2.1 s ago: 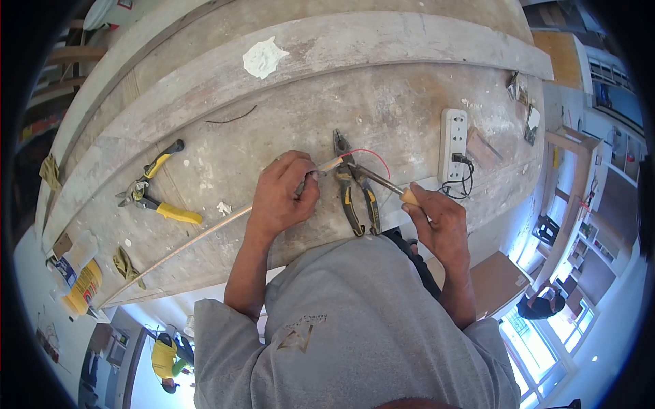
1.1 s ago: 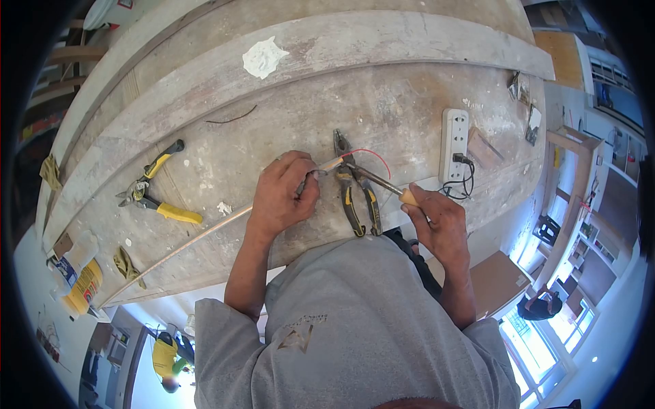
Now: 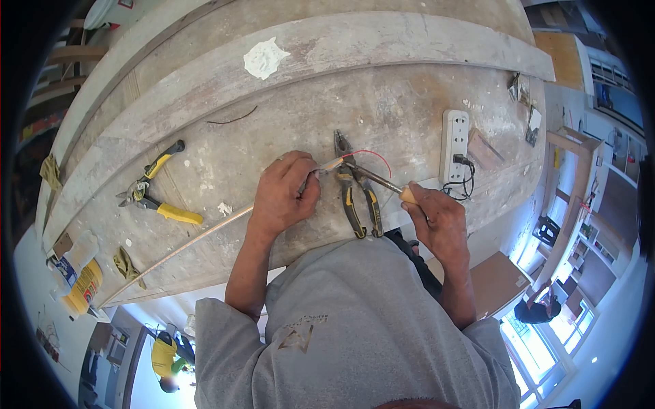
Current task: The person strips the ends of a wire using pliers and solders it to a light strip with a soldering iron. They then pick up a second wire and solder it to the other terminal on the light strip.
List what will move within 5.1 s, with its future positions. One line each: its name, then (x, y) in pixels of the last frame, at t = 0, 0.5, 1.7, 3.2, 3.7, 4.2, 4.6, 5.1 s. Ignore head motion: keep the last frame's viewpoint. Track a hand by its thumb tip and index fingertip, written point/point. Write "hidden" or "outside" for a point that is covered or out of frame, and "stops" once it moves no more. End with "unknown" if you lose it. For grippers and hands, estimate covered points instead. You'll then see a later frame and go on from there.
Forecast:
right hand: (406, 202)/(411, 182) (407, 203)/(412, 182) (409, 204)/(413, 182) (406, 203)/(409, 183) (405, 201)/(406, 187) (404, 200)/(405, 194) stops

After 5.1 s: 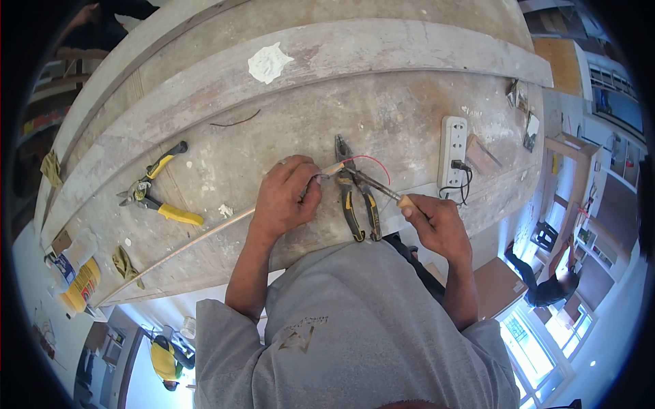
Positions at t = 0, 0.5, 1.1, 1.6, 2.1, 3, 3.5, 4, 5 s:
right hand: (404, 206)/(404, 197) (403, 205)/(403, 195) (404, 205)/(404, 195) (404, 204)/(403, 196) (404, 206)/(403, 196) (403, 205)/(403, 194) (403, 204)/(402, 193) (403, 205)/(403, 193) (407, 206)/(413, 186)

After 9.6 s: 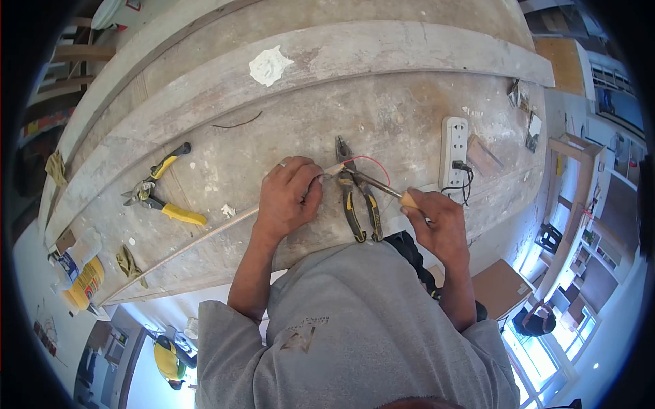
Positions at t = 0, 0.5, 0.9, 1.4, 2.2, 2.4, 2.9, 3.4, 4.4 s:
left hand: (317, 178)/(319, 171) (316, 178)/(318, 171) (311, 180)/(313, 173) (309, 180)/(311, 173) (308, 177)/(306, 173) (305, 177)/(307, 171) (309, 183)/(310, 177) stops

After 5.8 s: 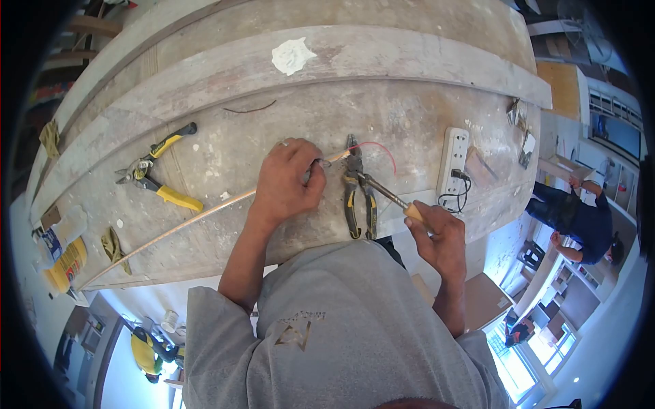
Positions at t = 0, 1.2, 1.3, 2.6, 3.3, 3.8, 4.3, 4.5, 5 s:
soldering iron with wooden handle: (406, 208) (410, 218) (410, 219) (414, 218) stops
small coil of solder wire: (314, 167) (288, 120) stops
left hand: (312, 162)/(315, 157) (328, 207)/(342, 185) (329, 204)/(340, 178) (336, 183)/(336, 176) (328, 186)/(333, 173) (332, 184)/(330, 179) (331, 163)/(331, 156) (343, 157)/(346, 150) (339, 155)/(354, 145)
right hand: (409, 219)/(415, 201) (413, 228)/(418, 211) stops

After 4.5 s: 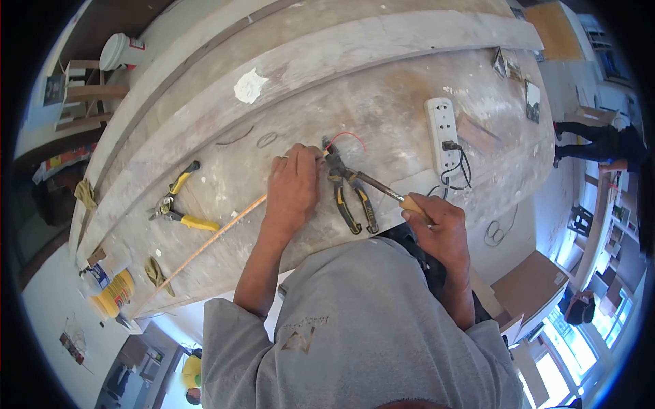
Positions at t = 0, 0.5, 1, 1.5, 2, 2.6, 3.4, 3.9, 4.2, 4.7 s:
soldering iron with wooden handle: (403, 200) (405, 199) (400, 199) (397, 196) (401, 196) (397, 185) (398, 185) (398, 186) (396, 182) (399, 177)
small coil of solder wire: (267, 140) (267, 140) (267, 140) (272, 137) (272, 137) hidden hidden hidden hidden (332, 189)
left hand: (317, 159)/(315, 152) (316, 158)/(323, 145) (282, 171)/(282, 157) (270, 142)/(267, 131) (264, 145)/(264, 128) (255, 159)/(261, 142) (356, 311)/(355, 297) (198, 367)/(227, 392) (196, 365)/(224, 387) (326, 186)/(331, 175)
right hand: (408, 210)/(410, 192) (408, 211)/(412, 194) (405, 210)/(407, 191) (400, 208)/(405, 191) (404, 206)/(408, 187) (401, 195)/(404, 177) (403, 195)/(402, 176) (401, 197)/(404, 180) (398, 193)/(401, 173) (404, 188)/(404, 170)

